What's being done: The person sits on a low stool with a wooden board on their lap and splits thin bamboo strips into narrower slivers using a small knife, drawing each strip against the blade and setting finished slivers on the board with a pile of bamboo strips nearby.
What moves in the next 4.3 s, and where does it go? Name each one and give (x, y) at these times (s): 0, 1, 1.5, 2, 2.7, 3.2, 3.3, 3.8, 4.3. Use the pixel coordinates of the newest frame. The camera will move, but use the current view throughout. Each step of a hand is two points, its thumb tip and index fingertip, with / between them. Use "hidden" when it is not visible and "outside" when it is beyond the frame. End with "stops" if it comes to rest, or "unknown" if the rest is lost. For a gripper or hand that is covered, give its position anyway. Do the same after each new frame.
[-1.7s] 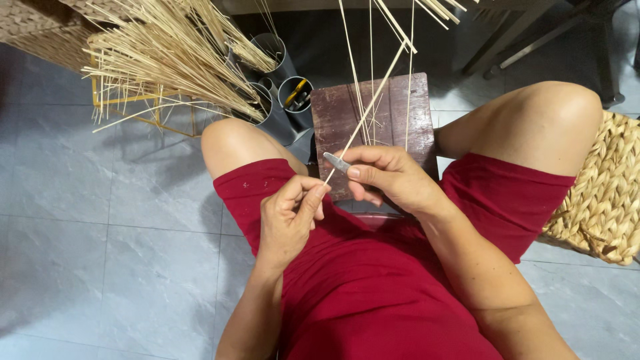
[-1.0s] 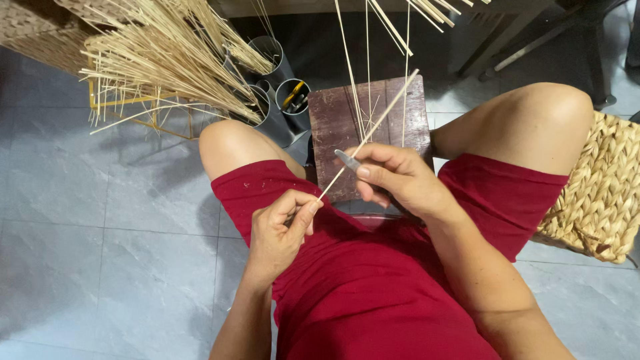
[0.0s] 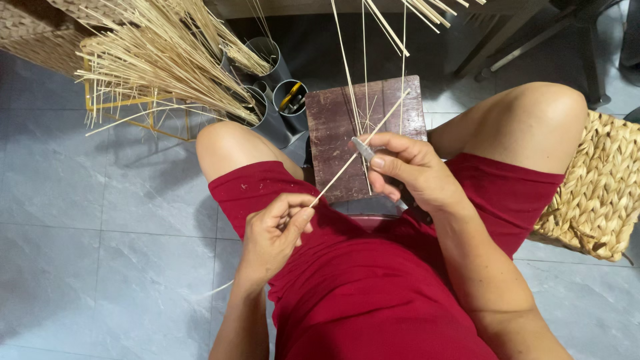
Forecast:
small knife with black handle: (391, 181) (390, 172) (397, 187) (383, 188) (468, 135) (399, 175) (396, 176) (421, 163) (365, 186)
thin bamboo strip: (314, 203) (315, 188) (328, 186) (329, 191) (307, 201) (327, 193) (326, 192) (318, 203) (329, 184)
left hand: (310, 210)/(313, 203) (321, 188)/(320, 181) (328, 190)/(329, 185) (327, 192)/(329, 194) (306, 201)/(310, 206) (325, 196)/(329, 196) (324, 195)/(327, 197) (316, 206)/(316, 211) (326, 190)/(331, 186)
right hand: (377, 158)/(357, 143) (380, 159)/(367, 129) (385, 157)/(368, 132) (370, 167)/(350, 155) (467, 96)/(455, 79) (384, 149)/(365, 141) (381, 152)/(362, 145) (411, 132)/(396, 119) (353, 174)/(336, 165)

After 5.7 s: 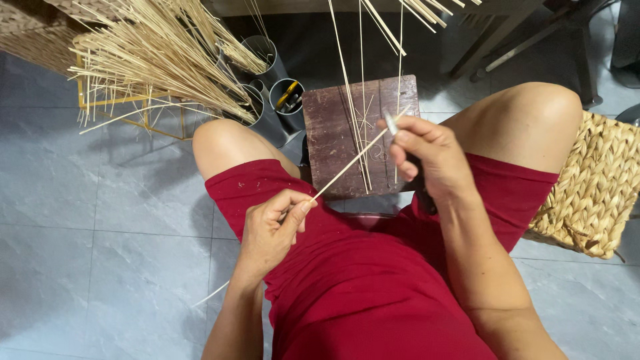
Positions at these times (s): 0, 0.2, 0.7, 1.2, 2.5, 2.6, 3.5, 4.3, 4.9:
small knife with black handle: (411, 162) (453, 135) (400, 168) (427, 153) (367, 189) (367, 187) (349, 191) (454, 135) (358, 183)
thin bamboo strip: (309, 203) (301, 200) (336, 171) (336, 176) (324, 154) (332, 151) (347, 138) (330, 178) (346, 149)
left hand: (309, 203)/(313, 205) (299, 200)/(306, 202) (313, 193)/(319, 192) (315, 195)/(321, 198) (301, 168)/(296, 162) (309, 174)/(306, 169) (311, 183)/(318, 178) (287, 210)/(293, 206) (319, 190)/(326, 185)
right hand: (400, 132)/(385, 122) (447, 103)/(435, 86) (384, 144)/(368, 135) (421, 114)/(408, 100) (352, 167)/(337, 145) (352, 164)/(338, 145) (338, 176)/(322, 160) (460, 98)/(451, 82) (345, 172)/(331, 162)

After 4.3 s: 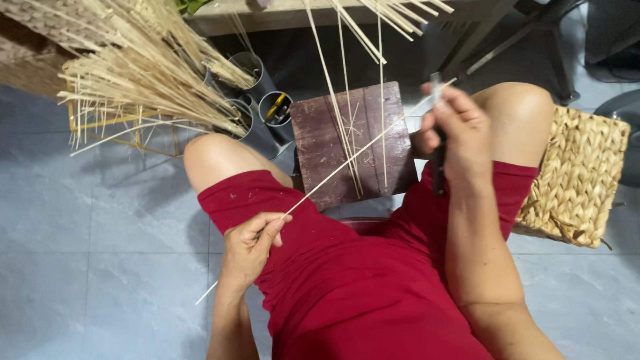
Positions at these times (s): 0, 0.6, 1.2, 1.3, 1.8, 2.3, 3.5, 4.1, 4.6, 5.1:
small knife with black handle: (438, 136) (349, 189) (435, 137) (413, 154) (356, 188) (372, 192) (388, 173) (344, 195) (343, 193) (389, 165)
thin bamboo strip: (321, 185) (335, 156) (331, 160) (332, 148) (346, 147) (345, 147) (357, 147) (351, 144) (341, 140) (351, 147)
left hand: (281, 220)/(287, 216) (311, 198)/(318, 192) (300, 203)/(307, 198) (303, 196)/(309, 189) (314, 192)/(318, 184) (313, 194)/(317, 188) (312, 206)/(322, 210) (315, 191)/(319, 187) (313, 190)/(318, 186) (309, 200)/(314, 194)
right hand: (440, 101)/(431, 86) (336, 178)/(321, 169) (432, 105)/(421, 88) (403, 126)/(390, 106) (342, 176)/(327, 164) (354, 171)/(338, 151) (372, 148)/(358, 139) (335, 187)/(318, 171) (332, 185)/(314, 168) (375, 140)/(363, 122)

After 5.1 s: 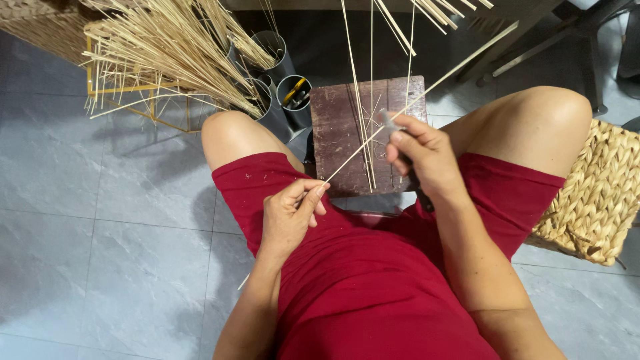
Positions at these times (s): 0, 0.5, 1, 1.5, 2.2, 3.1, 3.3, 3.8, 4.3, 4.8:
small knife with black handle: (407, 161) (365, 183) (371, 177) (434, 145) (366, 188) (360, 186) (367, 184) (380, 183) (396, 172) (389, 183)
thin bamboo strip: (370, 139) (365, 133) (369, 129) (362, 140) (378, 129) (377, 128) (376, 130) (382, 128) (385, 131) (390, 125)
left hand: (322, 188)/(327, 183) (323, 182)/(328, 178) (324, 185)/(329, 180) (315, 191)/(321, 188) (330, 185)/(334, 179) (331, 182)/(334, 173) (331, 184)/(335, 174) (331, 188)/(335, 178) (323, 196)/(328, 186) (335, 182)/(338, 172)
right hand: (396, 134)/(385, 114) (353, 171)/(339, 151) (355, 167)/(341, 151) (426, 117)/(415, 99) (356, 176)/(341, 161) (350, 178)/(333, 163) (357, 172)/(340, 160) (366, 167)/(349, 155) (386, 153)/(370, 139) (368, 166)/(363, 146)

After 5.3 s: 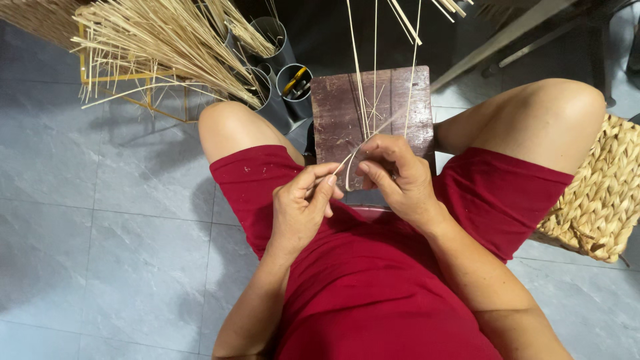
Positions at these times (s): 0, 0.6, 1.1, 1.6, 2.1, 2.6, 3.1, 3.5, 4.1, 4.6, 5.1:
small knife with black handle: (392, 180) (376, 185) (378, 186) (410, 165) (429, 167) (392, 183) (423, 158) (416, 160) (410, 164) (415, 159) (422, 154)
thin bamboo strip: (390, 120) (369, 104) (374, 107) (397, 108) (373, 92) (355, 97) (145, 73) (131, 56) (200, 83) hidden hidden
left hand: (334, 178)/(337, 165) (332, 171)/(341, 150) (332, 176)/(340, 160) (329, 182)/(341, 164) (326, 169)/(337, 160) (324, 156)/(332, 153) (56, 8)/(67, 14) (158, 69)/(151, 56) (230, 83)/(231, 78) (255, 102)/(237, 93) (366, 116)/(365, 109)
right hand: (364, 166)/(369, 144) (353, 182)/(345, 155) (360, 174)/(350, 151) (393, 140)/(391, 114) (423, 125)/(420, 91) (379, 162)/(365, 135) (418, 129)/(409, 110) (411, 132)/(402, 116) (403, 135)/(393, 120) (408, 130)/(400, 113) (437, 112)/(428, 107)

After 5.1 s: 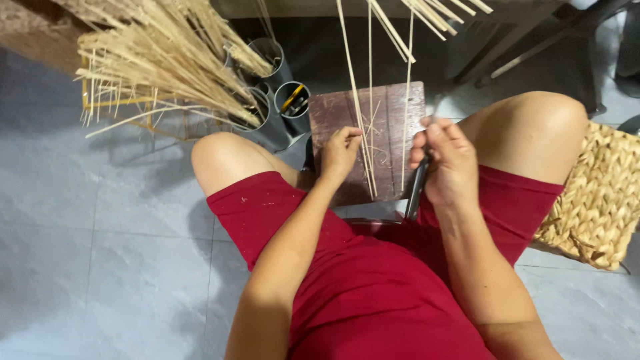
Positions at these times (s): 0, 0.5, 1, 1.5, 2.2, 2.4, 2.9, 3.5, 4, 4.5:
small knife with black handle: (421, 168) (403, 175) (409, 173) (385, 189) (445, 163) (475, 152) (373, 208) (375, 205) (418, 184) (451, 168)
thin bamboo strip: (371, 86) (371, 83) (377, 114) (387, 147) (377, 166) (342, 186) (376, 151) (402, 150) (393, 164) (352, 192)
left hand: (364, 130)/(362, 123) (375, 125)/(368, 129) (356, 150)/(358, 150) (320, 216)/(323, 204) (293, 209)/(299, 208) (273, 218)/(280, 217) (313, 206)/(325, 206) (332, 204)/(338, 203) (308, 217)/(316, 218) (283, 229)/(291, 228)
right hand: (434, 126)/(425, 122) (404, 139)/(391, 133) (401, 144)/(393, 120) (369, 168)/(356, 158) (445, 133)/(436, 119) (487, 121)/(481, 106) (367, 193)/(350, 166) (368, 191)/(351, 177) (411, 160)/(396, 151) (449, 139)/(434, 126)

